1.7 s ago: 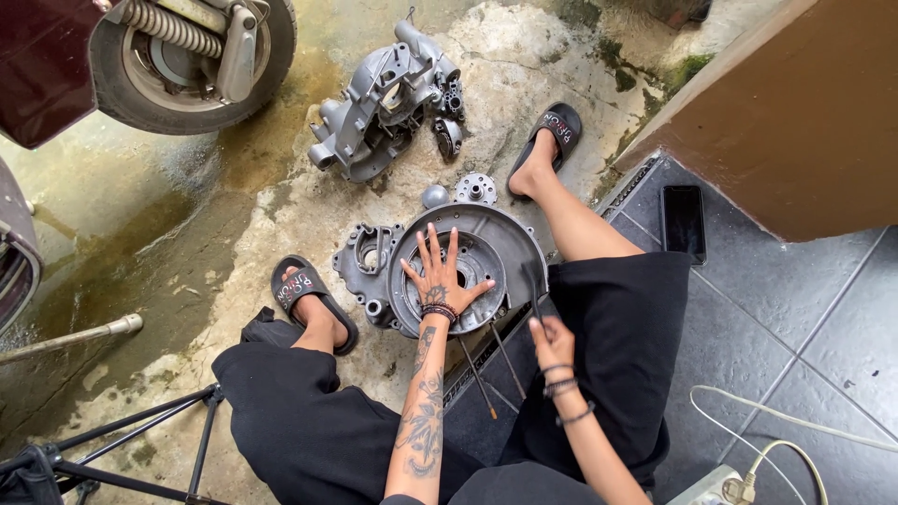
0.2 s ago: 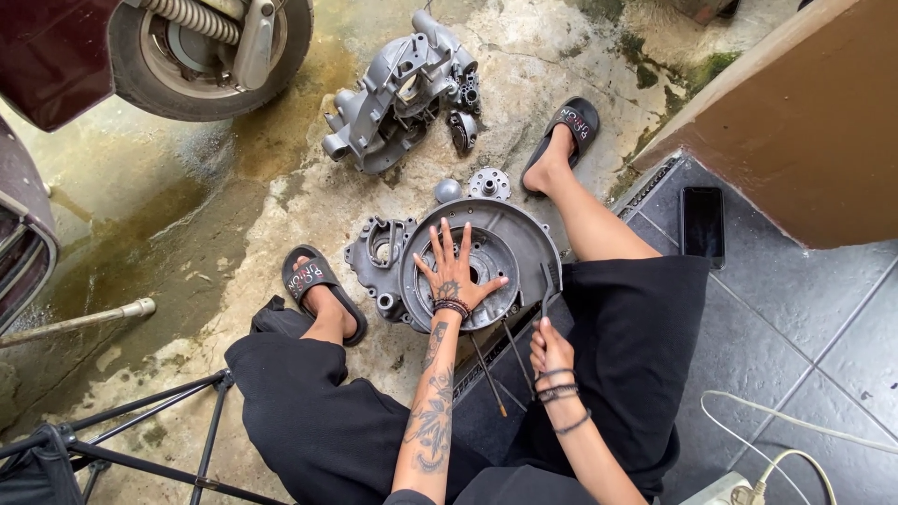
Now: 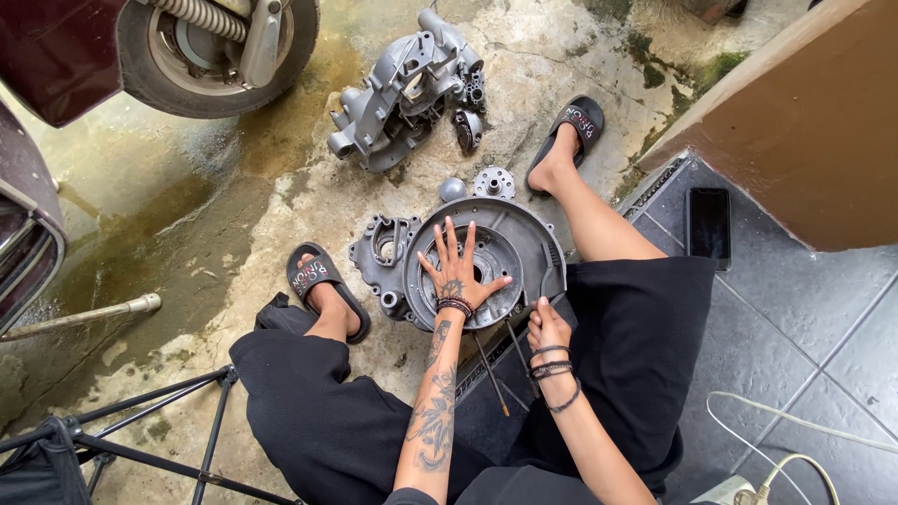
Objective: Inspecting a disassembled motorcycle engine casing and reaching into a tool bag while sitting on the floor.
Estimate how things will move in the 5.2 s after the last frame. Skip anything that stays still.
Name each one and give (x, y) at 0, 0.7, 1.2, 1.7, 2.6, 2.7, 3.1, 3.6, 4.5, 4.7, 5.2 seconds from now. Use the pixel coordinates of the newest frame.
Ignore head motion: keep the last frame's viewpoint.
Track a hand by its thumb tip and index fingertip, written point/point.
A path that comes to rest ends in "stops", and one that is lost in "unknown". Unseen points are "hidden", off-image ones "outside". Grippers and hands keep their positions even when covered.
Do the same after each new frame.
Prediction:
small black wire brush: (544, 285) (551, 302) (557, 300) (544, 305) (543, 300) (546, 315) (543, 311) (540, 305) (533, 281) (543, 293) (532, 265)
right hand: (542, 298)/(531, 303) (549, 324)/(538, 328) (569, 322)/(568, 307) (559, 325)/(550, 306) (556, 324)/(549, 307) (561, 339)/(553, 321) (555, 342)/(550, 320) (544, 333)/(540, 311) (534, 306)/(535, 282) (550, 314)/(545, 292) (537, 286)/(533, 264)

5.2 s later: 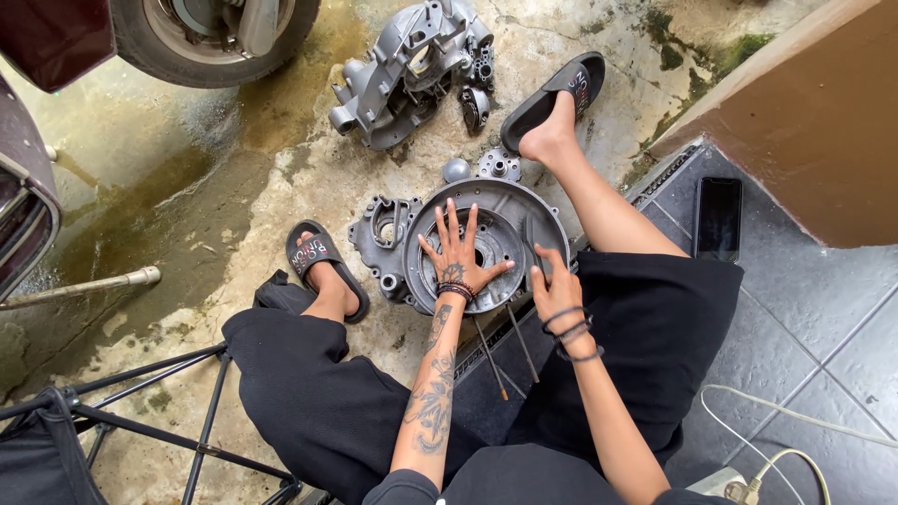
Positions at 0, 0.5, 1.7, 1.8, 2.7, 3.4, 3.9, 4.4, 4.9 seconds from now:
small black wire brush: (533, 250) (537, 251) (523, 303) (520, 300) (492, 248) (493, 258) (474, 250) (455, 268) (459, 287)
left hand: (515, 264)/(474, 204) (515, 265)/(475, 206) (382, 253)/(376, 258) (386, 255)/(378, 256) (391, 260)/(388, 259) stops
right hand: (537, 271)/(534, 248) (553, 268)/(541, 250) (531, 331)/(524, 311) (528, 326)/(521, 304) (497, 265)/(493, 249) (497, 281)/(492, 265) (478, 268)/(474, 255) (462, 289)/(457, 273) (469, 304)/(460, 289)

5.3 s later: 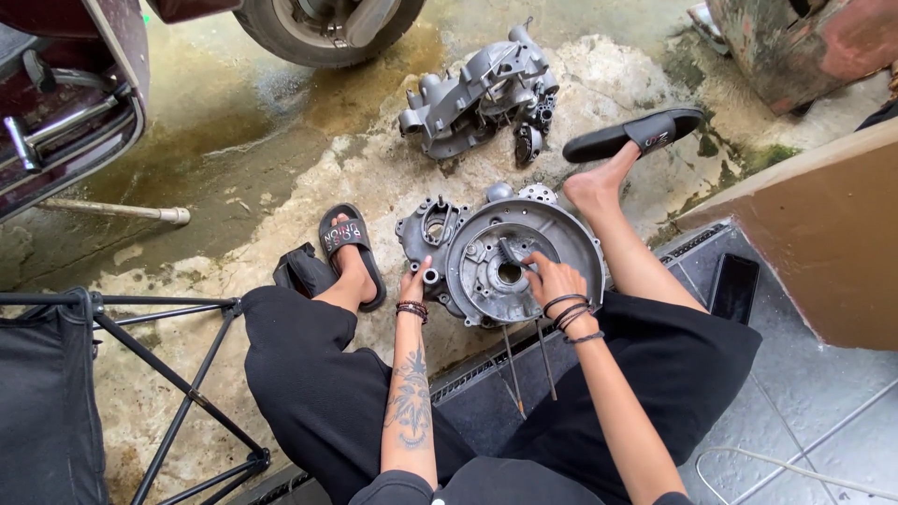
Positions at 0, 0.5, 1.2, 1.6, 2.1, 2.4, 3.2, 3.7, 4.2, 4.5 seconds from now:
small black wire brush: (518, 262) (555, 272) (543, 263) (548, 270) (553, 281) (552, 278) (557, 286) (555, 290) stops
left hand: (429, 256)/(427, 261) (429, 256)/(420, 254) stops
right hand: (529, 274)/(528, 264) (564, 287)/(563, 270) (553, 284)/(549, 271) (558, 284)/(554, 277) (570, 293)/(563, 287) (562, 293)/(557, 283) (568, 300)/(564, 290) (556, 307)/(556, 294) stops

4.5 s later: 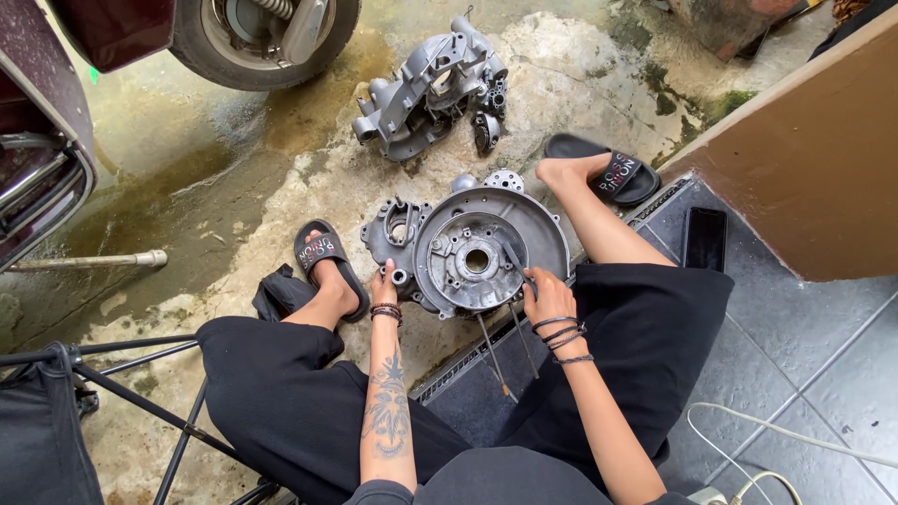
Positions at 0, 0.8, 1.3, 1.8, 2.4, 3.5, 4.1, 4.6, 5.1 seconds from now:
small black wire brush: (522, 272) (516, 255) (494, 251) (450, 273) (487, 257) stops
black zippered tool bag: (283, 295) (283, 295) (283, 295) (283, 295) (283, 295) (285, 320) (301, 319) stops
left hand: (389, 254)/(389, 259) (368, 251)/(366, 255) (497, 251)/(481, 230) (451, 254)/(427, 228) (471, 278)/(457, 246) (261, 343)/(253, 316) (368, 338)/(345, 332) (374, 351)/(358, 332) (336, 333)/(309, 320)
right hand: (525, 286)/(525, 274) (521, 265)/(521, 255) (500, 284)/(499, 260) (519, 276)/(516, 264) (515, 269)/(509, 255) (505, 270)/(499, 267) (503, 269)/(496, 271) stops

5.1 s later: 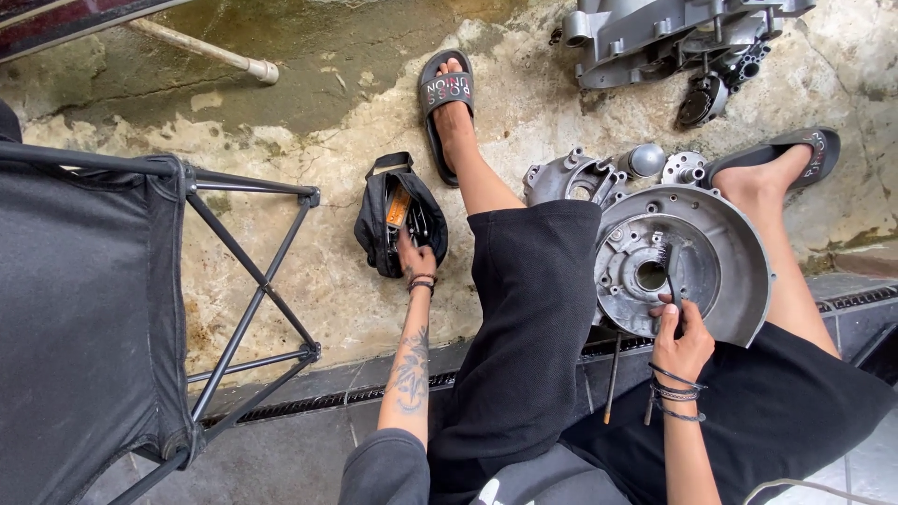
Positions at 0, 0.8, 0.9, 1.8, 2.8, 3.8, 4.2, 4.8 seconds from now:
left hand: (423, 246)/(401, 221) (408, 232)/(397, 209) (400, 231)/(392, 212) (399, 217)/(398, 213) (407, 236)/(403, 232) (403, 193)/(400, 190) (406, 211)/(403, 202) (422, 213)/(424, 209)

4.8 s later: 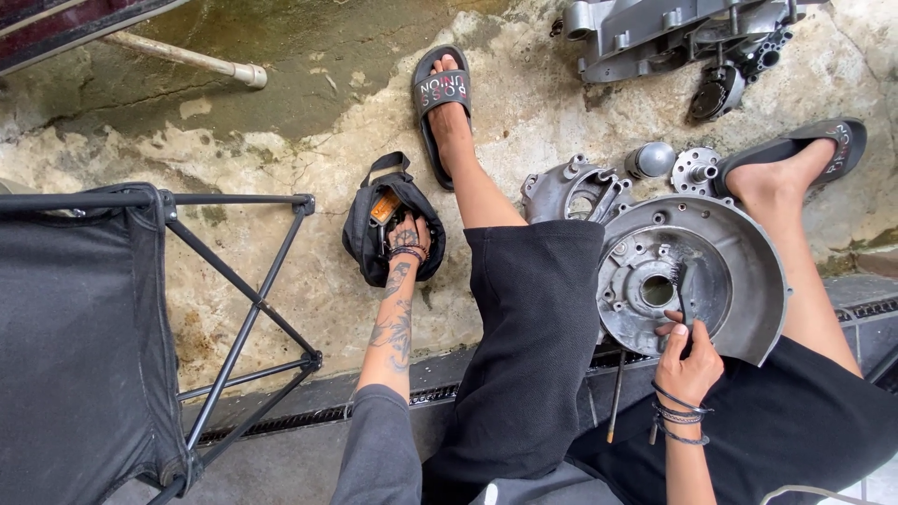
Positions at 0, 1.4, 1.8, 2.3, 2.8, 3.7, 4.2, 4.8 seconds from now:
small orange tool case: (383, 208) (383, 208) (383, 208) (381, 208) (403, 238) (409, 230) stops
left hand: (420, 222)/(422, 217) (374, 234)/(376, 226) (388, 244)/(389, 238) (395, 228)/(370, 203) (409, 260)/(390, 239) (401, 240)/(399, 228) (405, 227)/(387, 218) (415, 225)/(385, 217)

